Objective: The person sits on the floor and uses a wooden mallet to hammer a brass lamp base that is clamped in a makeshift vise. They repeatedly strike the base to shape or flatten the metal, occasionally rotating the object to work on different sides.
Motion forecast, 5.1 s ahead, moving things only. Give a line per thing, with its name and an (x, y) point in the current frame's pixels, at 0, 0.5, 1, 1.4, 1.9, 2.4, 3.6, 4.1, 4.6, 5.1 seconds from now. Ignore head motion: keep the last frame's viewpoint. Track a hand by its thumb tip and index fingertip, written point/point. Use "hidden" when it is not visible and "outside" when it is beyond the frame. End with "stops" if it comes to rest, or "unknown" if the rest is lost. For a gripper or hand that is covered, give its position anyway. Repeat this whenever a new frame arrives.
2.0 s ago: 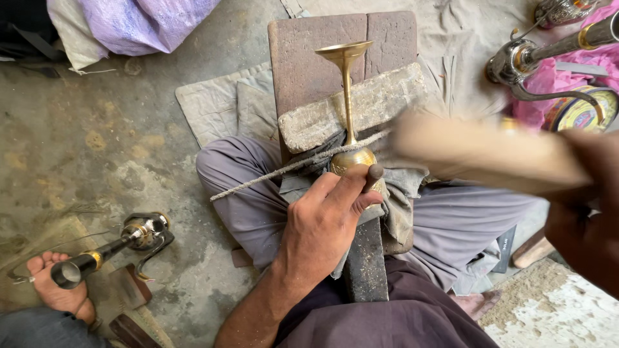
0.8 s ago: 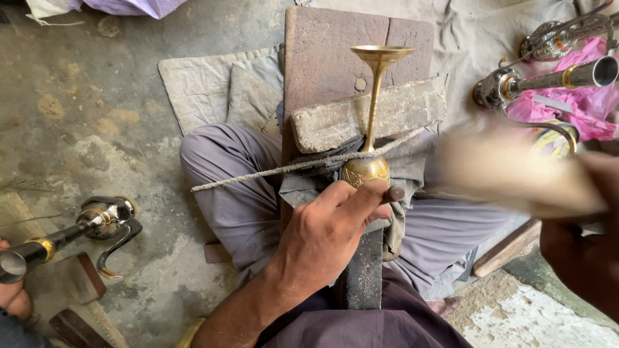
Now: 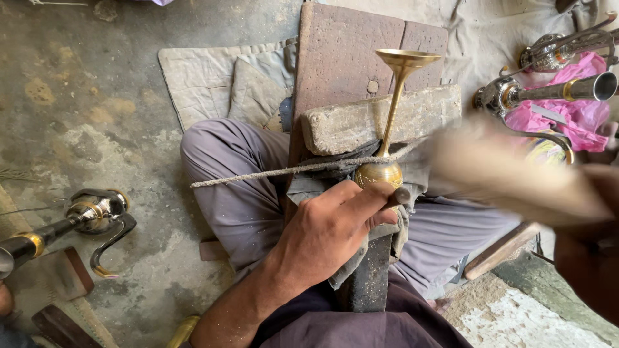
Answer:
wooden mallet stick: (522, 179) (527, 190) (574, 160) (571, 156) (507, 177) (506, 182) (415, 145) (428, 159) (551, 180) (554, 177)
small metal chisel: (399, 198) (390, 186) (380, 188) (374, 185) (365, 192) (362, 188) (324, 184) (329, 191) (415, 189) (424, 187)
left hand: (392, 218)/(395, 187) (393, 214)/(394, 180) (385, 215)/(381, 181) (381, 213)/(380, 177) (378, 212)/(376, 177) (372, 211)/(367, 184) (339, 186)/(329, 185) (355, 203)/(339, 188) (426, 213)/(415, 176) (434, 215)/(421, 180)
right hand: (573, 217)/(571, 183) (574, 215)/(571, 181) (576, 212)/(574, 177) (577, 211)/(575, 176) (584, 210)/(581, 172) (581, 211)/(580, 175) (386, 201)/(391, 157) (401, 204)/(408, 168) (542, 224)/(594, 182) (568, 218)/(593, 184)

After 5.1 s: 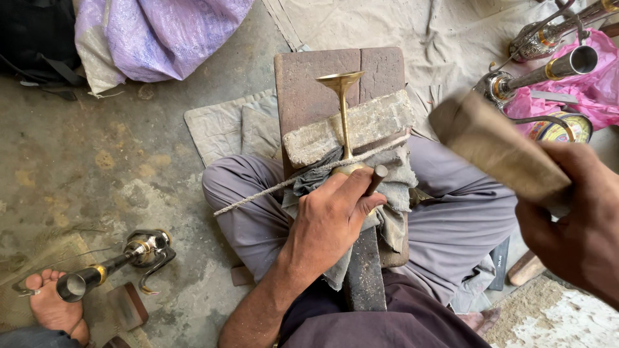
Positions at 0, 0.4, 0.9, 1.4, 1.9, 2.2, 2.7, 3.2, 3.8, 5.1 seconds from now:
wooden mallet stick: (503, 155) (499, 149) (496, 150) (496, 171) (476, 171) (509, 181) (477, 172) (542, 146) (564, 147) (479, 167)
small metal chisel: (376, 180) (374, 178) (373, 182) (374, 191) (369, 190) (367, 189) (365, 190) (359, 186) (356, 190) (346, 192)
left hand: (387, 202)/(374, 175) (386, 201)/(371, 176) (383, 204)/(371, 179) (381, 211)/(370, 184) (378, 210)/(368, 181) (376, 212)/(365, 179) (370, 209)/(363, 184) (367, 208)/(358, 179) (365, 211)/(355, 180) (357, 210)/(344, 180)
right hand: (525, 191)/(537, 155) (528, 182)/(532, 146) (540, 179)/(543, 148) (537, 189)/(547, 150) (540, 190)/(536, 158) (547, 191)/(536, 165) (560, 197)/(551, 167) (561, 190)/(550, 150) (562, 191)/(551, 150) (573, 186)/(545, 142)

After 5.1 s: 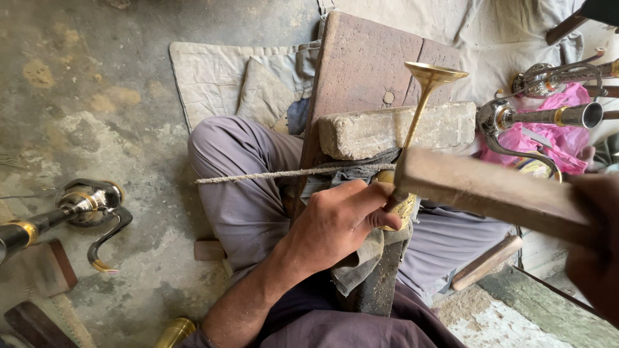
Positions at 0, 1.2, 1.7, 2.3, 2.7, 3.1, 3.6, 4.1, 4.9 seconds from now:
wooden mallet stick: (503, 196) (509, 182) (486, 180) (477, 171) (490, 131) (489, 153) (553, 213) (494, 258) (493, 260)
small metal chisel: (395, 200) (377, 193) (371, 192) (360, 186) (351, 176) (349, 178) (331, 190) (271, 233) (319, 251)
left hand: (401, 222)/(400, 188) (388, 220)/(377, 195) (382, 216)/(375, 188) (373, 207)/(361, 191) (367, 204)/(360, 186) (364, 200)/(357, 183) (353, 201)/(345, 195) (293, 238)/(283, 222) (343, 261)/(328, 239)
right hand: (592, 237)/(577, 190) (577, 221)/(567, 182) (570, 212)/(561, 177) (562, 200)/(555, 169) (553, 190)/(548, 162) (546, 185)/(542, 160) (554, 207)/(567, 193) (465, 247)/(463, 248) (468, 253)/(467, 248)

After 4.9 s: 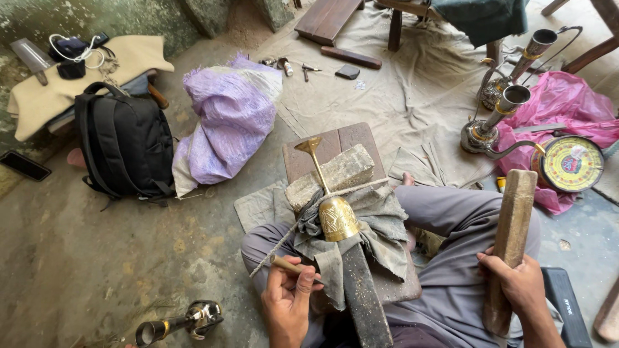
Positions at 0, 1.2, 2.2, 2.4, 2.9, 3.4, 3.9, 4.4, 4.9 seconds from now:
wooden mallet stick: (511, 246) (422, 141) (404, 125) (401, 147) (404, 149) (405, 133) (415, 155) (409, 150) (415, 148)
small metal chisel: (292, 268) (331, 168) (331, 173) (332, 174) (331, 174) (329, 177) (326, 178) stops
left hand: (309, 270)/(301, 261) (342, 181)/(331, 171) (338, 186)/(328, 181) (339, 188)/(329, 182) (336, 189)/(326, 185) (334, 190)/(326, 186) (330, 192)/(323, 189) (325, 193)/(328, 184) (325, 194)/(323, 187)
right hand: (476, 250)/(480, 247) (443, 177)/(445, 145) (435, 160)/(427, 134) (440, 167)/(430, 149) (439, 161)/(431, 148) (436, 166)/(426, 146) (452, 166)/(441, 152) (452, 166)/(439, 141) (447, 166)/(437, 146)

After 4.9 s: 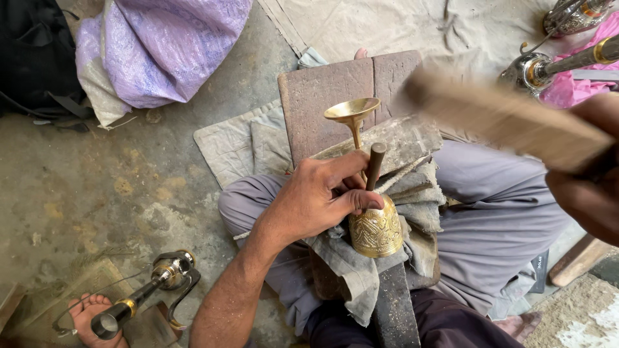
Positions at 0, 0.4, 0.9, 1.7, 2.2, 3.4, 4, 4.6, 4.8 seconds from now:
wooden mallet stick: (511, 121) (502, 168) (544, 216) (540, 175) (578, 113) (511, 88) (478, 132) (487, 142) (485, 150)
small metal chisel: (373, 169) (366, 172) (347, 98) (386, 166) (385, 161) (379, 167) (375, 173) (375, 175) (374, 180)
engraved brass goblet: (372, 217) (372, 217) (373, 201) (373, 219) stops
left hand: (382, 203)/(368, 176) (380, 194)/(367, 173) (363, 116)/(357, 106) (407, 194)/(380, 167) (401, 191)/(385, 161) (392, 198)/(374, 177) (387, 207)/(368, 182) (380, 207)/(370, 179) (379, 210)/(374, 177)
right hand: (560, 164)/(557, 131) (559, 195)/(572, 176) (507, 230)/(524, 215) (505, 207)/(521, 199) (531, 163)/(552, 118) (540, 157)/(545, 127) (542, 158)/(536, 131) (571, 168)/(550, 134) (563, 172)/(550, 136)

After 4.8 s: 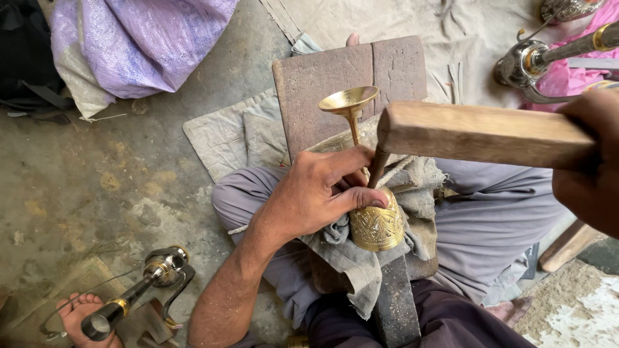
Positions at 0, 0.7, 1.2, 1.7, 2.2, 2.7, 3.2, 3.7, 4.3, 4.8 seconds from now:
wooden mallet stick: (488, 135) (545, 109) (493, 203) (446, 269) (446, 269) (446, 269) (444, 229) (499, 112) (505, 53) (492, 93)
small metal chisel: (377, 168) (374, 165) (326, 205) (336, 203) (318, 203) (299, 214) (387, 134) (387, 128) (392, 130) (396, 129)
engraved brass goblet: (373, 213) (373, 213) (373, 213) (389, 229) (389, 211) (372, 203) stops
left hand: (383, 200)/(377, 166) (378, 200)/(375, 163) (341, 219)/(327, 204) (339, 218)/(327, 204) (325, 209)/(315, 197) (325, 225)/(309, 211) (407, 158)/(381, 141) (399, 156)/(380, 135) (405, 160)/(382, 137) (409, 159)/(384, 138)
right hand: (568, 157)/(555, 120) (564, 157)/(563, 131) (488, 245)/(512, 224) (347, 165)/(384, 104) (390, 86)/(384, 92) (448, 158)/(461, 121) (447, 255)/(464, 232) (510, 125)/(511, 95) (525, 124)/(520, 79) (538, 120)/(534, 92)

